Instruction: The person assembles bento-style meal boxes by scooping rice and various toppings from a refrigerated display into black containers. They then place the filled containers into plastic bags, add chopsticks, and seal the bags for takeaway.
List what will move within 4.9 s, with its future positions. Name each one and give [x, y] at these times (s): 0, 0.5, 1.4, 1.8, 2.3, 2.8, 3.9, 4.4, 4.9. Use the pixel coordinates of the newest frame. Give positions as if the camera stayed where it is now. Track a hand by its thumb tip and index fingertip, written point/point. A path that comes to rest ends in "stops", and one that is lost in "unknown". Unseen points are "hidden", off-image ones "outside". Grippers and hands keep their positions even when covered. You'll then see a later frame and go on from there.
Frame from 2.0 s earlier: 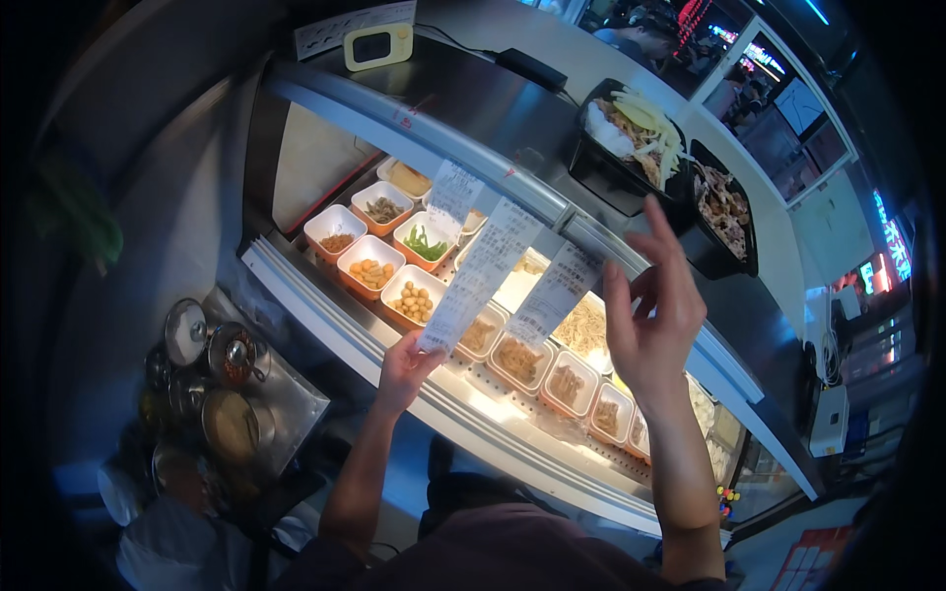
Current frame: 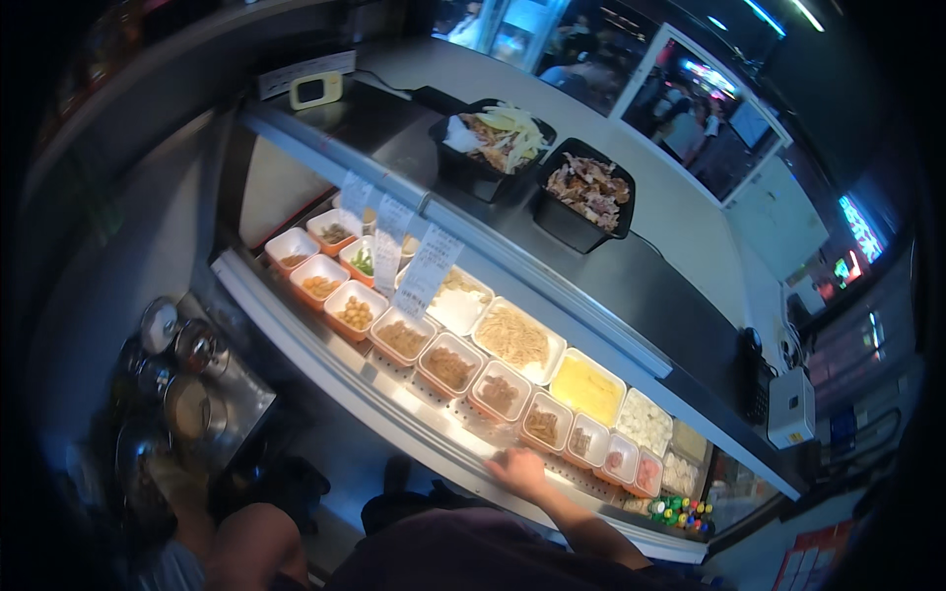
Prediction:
short white order receipt: [355, 192] [355, 192] [355, 192] [355, 192] [355, 192] [355, 192] [188, 449] hidden hidden
black container of shredded meat: [585, 195] [585, 195] [574, 184] [579, 191] [560, 196] [560, 196] [560, 196] hidden hidden
right hand: [490, 463]/[511, 457] [460, 253]/[480, 214] [591, 196]/[589, 206] [625, 209]/[612, 214] [356, 519]/[358, 515] [365, 478]/[361, 476] [245, 466]/[236, 457] outside outside

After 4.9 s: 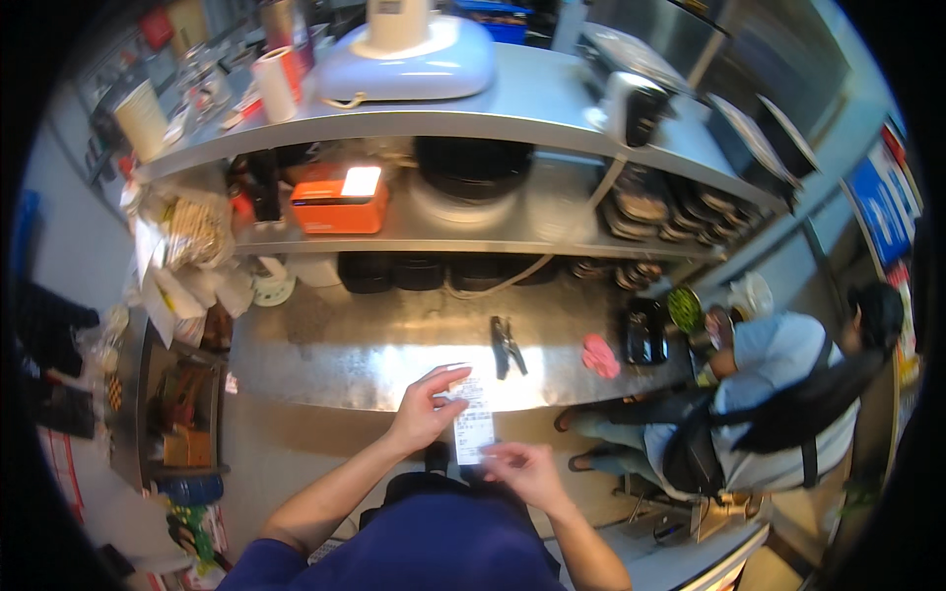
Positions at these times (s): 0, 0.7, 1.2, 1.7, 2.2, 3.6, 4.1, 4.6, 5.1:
short white order receipt: [471, 418] [340, 360] [342, 347] stops
gray wiping cloth: hidden [305, 316] [305, 316] [305, 316] [305, 316] [305, 316] [304, 320] [223, 380] [233, 317]
clear plastic lid: [559, 207] [559, 207] [559, 207] [559, 207] [559, 207] [523, 353] [341, 392] [227, 404] [210, 360]
left hand: [464, 407]/[469, 373] [352, 351]/[355, 340] [288, 388]/[288, 385] [314, 364]/[315, 360] [381, 377]/[383, 369] [381, 399]/[383, 382] [196, 488]/[195, 487] [212, 431]/[213, 419] [181, 375]/[190, 377]
right hand: [489, 460]/[487, 448] [401, 385]/[403, 376] [499, 352]/[496, 353] [605, 237]/[602, 248] [586, 226]/[589, 233] [539, 406]/[546, 415] [298, 343]/[306, 321] [235, 390]/[225, 369] [222, 326]/[213, 296]

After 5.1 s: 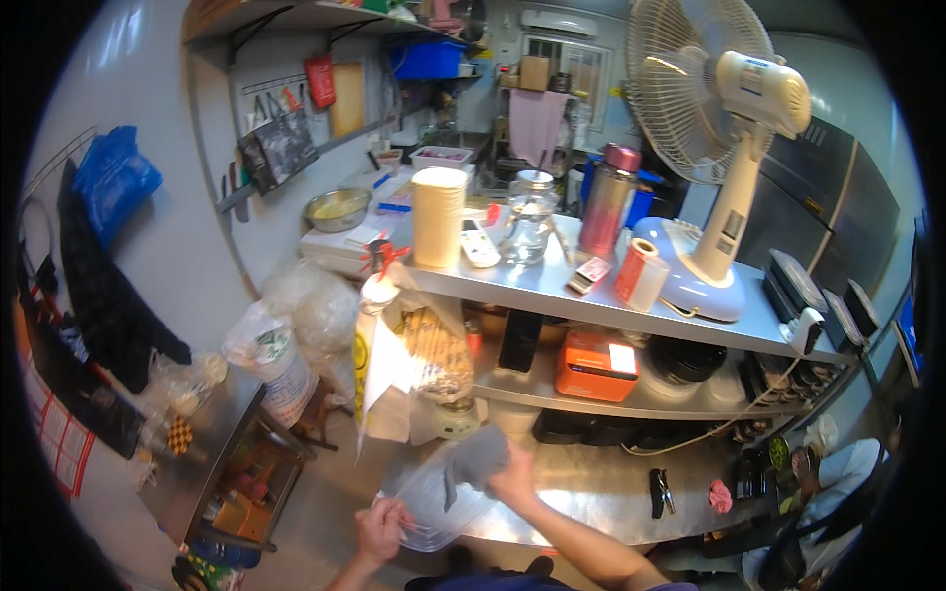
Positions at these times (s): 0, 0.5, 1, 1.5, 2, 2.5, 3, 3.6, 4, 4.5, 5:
gray wiping cloth: [476, 458] [445, 520] [417, 450] [454, 477] [465, 459] [461, 509] [480, 496] [587, 537] [618, 545] [639, 536] [644, 519]
clear plastic lid: [439, 495] [437, 479] [420, 500] [405, 481] [436, 495] [445, 502] [460, 461] [513, 436] [490, 421] hidden hidden
left hand: [399, 504]/[406, 508] [409, 507]/[407, 488] [395, 499]/[398, 494] [395, 491]/[386, 476] [422, 493]/[430, 496] [427, 510]/[425, 492] [433, 480]/[440, 484] [496, 426]/[495, 420] [483, 414]/[481, 413] [503, 421]/[503, 413] [689, 413]/[685, 413]
right hand: [480, 468]/[479, 439] [437, 547]/[427, 517] [418, 456]/[429, 432] [459, 493]/[457, 478] [461, 461]/[467, 450] [491, 501]/[484, 492] [478, 496]/[484, 492] [587, 544]/[601, 542] [625, 550]/[633, 548] [642, 540]/[650, 537] [650, 521]/[660, 515]

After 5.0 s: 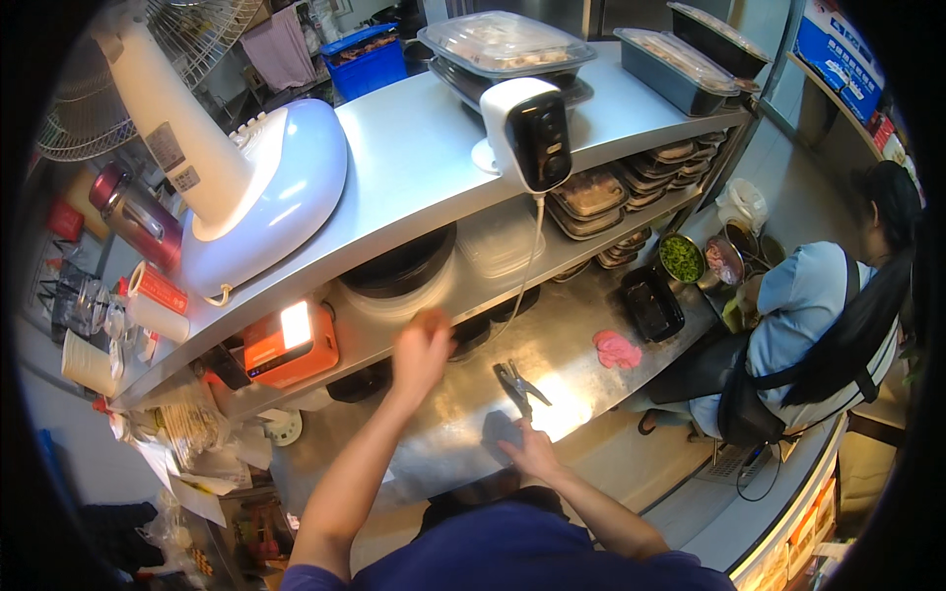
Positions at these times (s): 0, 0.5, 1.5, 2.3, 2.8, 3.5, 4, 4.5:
gray wiping cloth: [501, 436] [533, 451] [262, 553] [250, 528] [267, 529] [228, 510] [267, 546] [218, 535]
clear plastic lid: [500, 241] [493, 244] hidden [244, 531] [215, 507] [250, 534] [219, 532] [264, 563]
left hand: [441, 323]/[440, 320] [464, 267]/[460, 270] [235, 545]/[233, 539] [261, 558]/[248, 545] [233, 534]/[240, 526] [250, 546]/[248, 534] [234, 538]/[238, 544] [250, 559]/[247, 554]
right hand: [501, 444]/[518, 425] [533, 456]/[547, 444] [262, 532]/[259, 522] [263, 540]/[258, 536] [271, 521]/[262, 504] [245, 528]/[239, 519] [262, 549]/[261, 544] [232, 547]/[227, 538]

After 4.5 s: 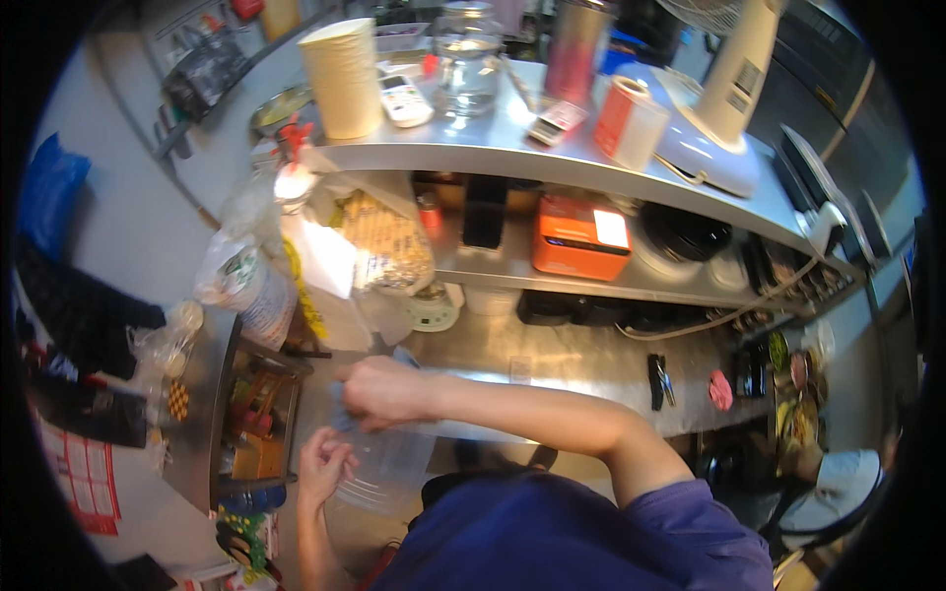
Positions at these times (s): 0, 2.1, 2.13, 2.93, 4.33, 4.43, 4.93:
gray wiping cloth: [352, 399] [651, 420] [652, 422] [659, 430] [379, 384] [379, 390] [390, 414]
clear plastic lid: hidden [732, 258] [732, 258] [735, 261] [347, 398] [356, 397] [420, 427]
left hand: [341, 443]/[337, 434] [705, 284]/[700, 290] [708, 277]/[703, 286] [721, 253]/[710, 254] [320, 435]/[320, 432] [336, 430]/[331, 426] [387, 435]/[385, 429]
right hand: [366, 422]/[365, 406] [642, 424]/[642, 429] [642, 424]/[641, 430] [646, 432]/[647, 436] [375, 418]/[379, 409] [376, 435]/[375, 425] [433, 415]/[424, 404]

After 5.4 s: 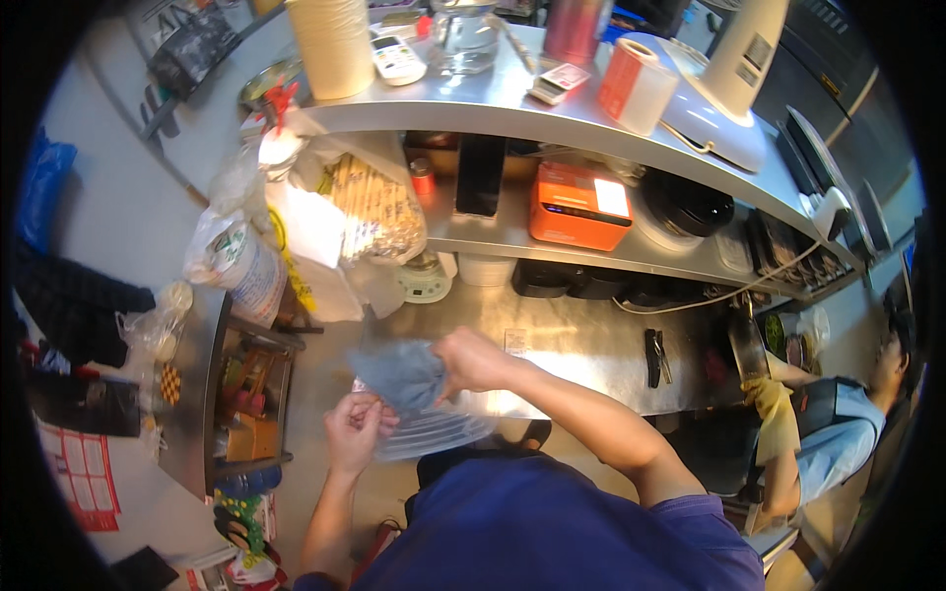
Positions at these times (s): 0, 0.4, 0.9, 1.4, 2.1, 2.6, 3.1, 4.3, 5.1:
gray wiping cloth: [399, 374] [446, 369] [403, 364] [446, 362] [406, 372] [372, 346] [443, 337] stops
clear plastic lid: [421, 415] [401, 357] [431, 409] [421, 393] [400, 400] [368, 394] [380, 420] [401, 403] [400, 394]
left hand: [373, 401]/[378, 401] [368, 393]/[359, 387] [389, 393]/[393, 363] [336, 392]/[345, 388] [366, 396]/[373, 386] [341, 418]/[346, 410] [352, 438]/[356, 434] [367, 414]/[370, 406] [367, 405]/[370, 398]
right hand: [440, 397]/[446, 363] [414, 385]/[421, 379] [438, 391]/[428, 363] [444, 360]/[435, 338] [436, 390]/[422, 378] [384, 367]/[390, 325] [486, 218]/[518, 187] [485, 173]/[501, 171] [484, 197]/[506, 172]

